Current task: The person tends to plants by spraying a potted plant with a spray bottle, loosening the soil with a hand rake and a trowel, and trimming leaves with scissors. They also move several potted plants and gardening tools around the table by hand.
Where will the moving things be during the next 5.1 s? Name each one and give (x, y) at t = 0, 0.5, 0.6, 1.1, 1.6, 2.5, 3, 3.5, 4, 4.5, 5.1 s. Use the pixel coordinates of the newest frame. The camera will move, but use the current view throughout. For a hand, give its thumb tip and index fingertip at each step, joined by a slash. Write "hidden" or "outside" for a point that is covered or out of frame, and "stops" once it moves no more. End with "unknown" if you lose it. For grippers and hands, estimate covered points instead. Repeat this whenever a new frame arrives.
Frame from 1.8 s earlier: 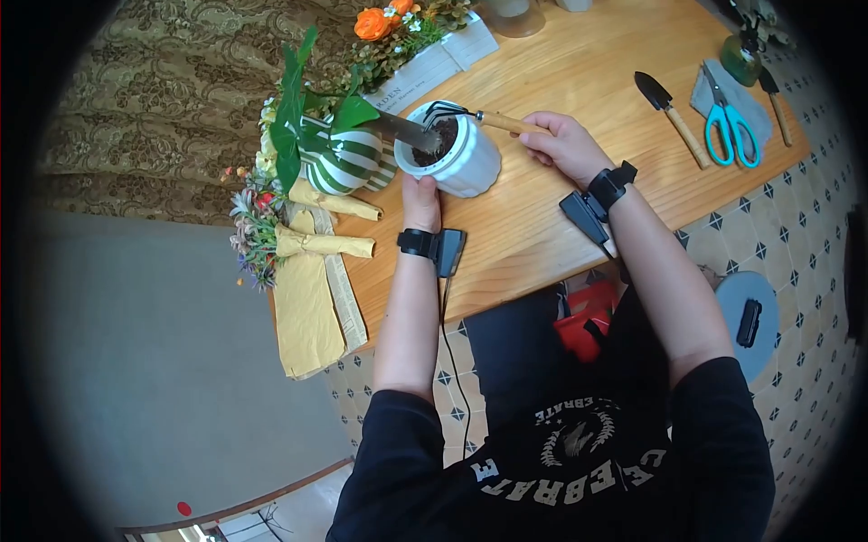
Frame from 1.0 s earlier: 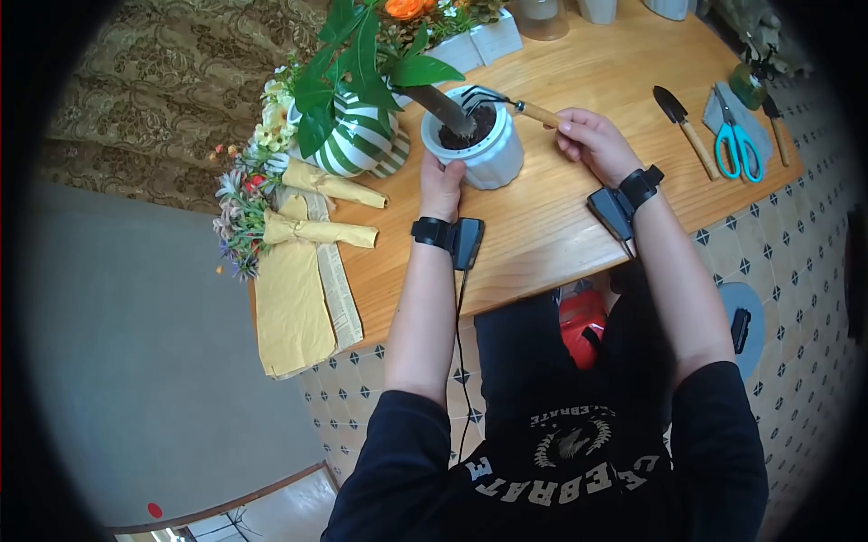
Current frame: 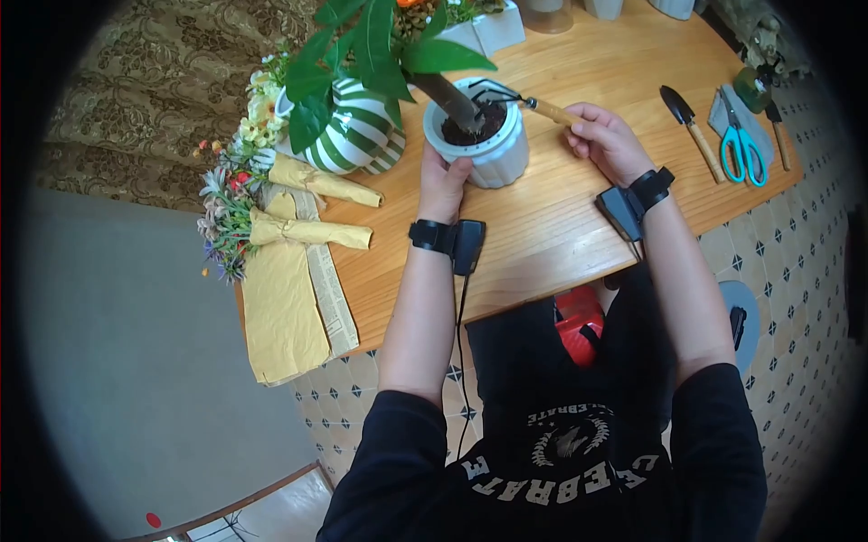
left hand: (470, 161)/(452, 119) (464, 159)/(451, 118) (456, 157)/(448, 116) (405, 271)/(372, 221) unknown

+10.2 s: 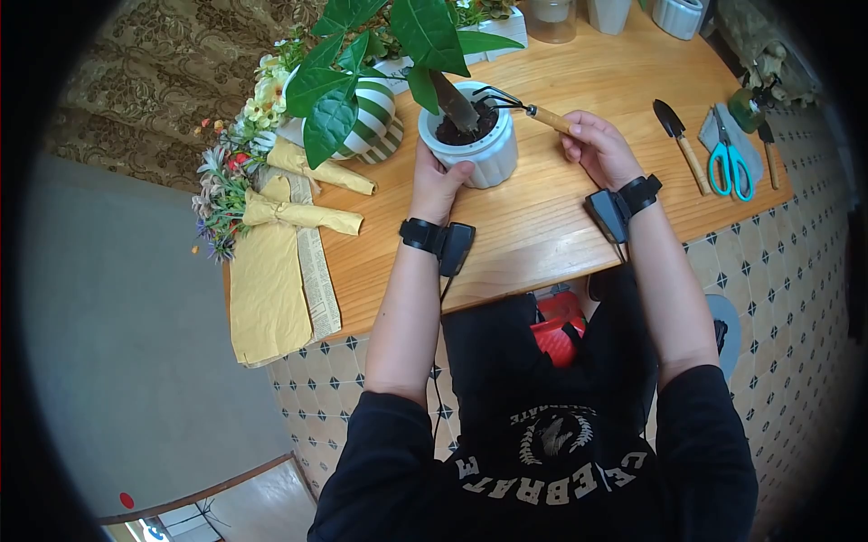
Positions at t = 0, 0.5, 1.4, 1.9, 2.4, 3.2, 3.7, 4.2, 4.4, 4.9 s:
white ribbed pot with money tree: (468, 134) (468, 132) (482, 92) (480, 89) (483, 86) (491, 85) stops
hand rake with wooden handle: (538, 114) (539, 114) (559, 25) (569, 41) (551, 52) (549, 53) stops
left hand: (471, 162)/(445, 120) (474, 162)/(444, 121) (502, 112)/(450, 88) (508, 107)/(453, 81) (503, 106)/(459, 82) stops
right hand: (573, 125)/(563, 124) (572, 124)/(564, 125) (592, 41)/(575, 39) (605, 46)/(583, 40) (593, 52)/(574, 49) stops

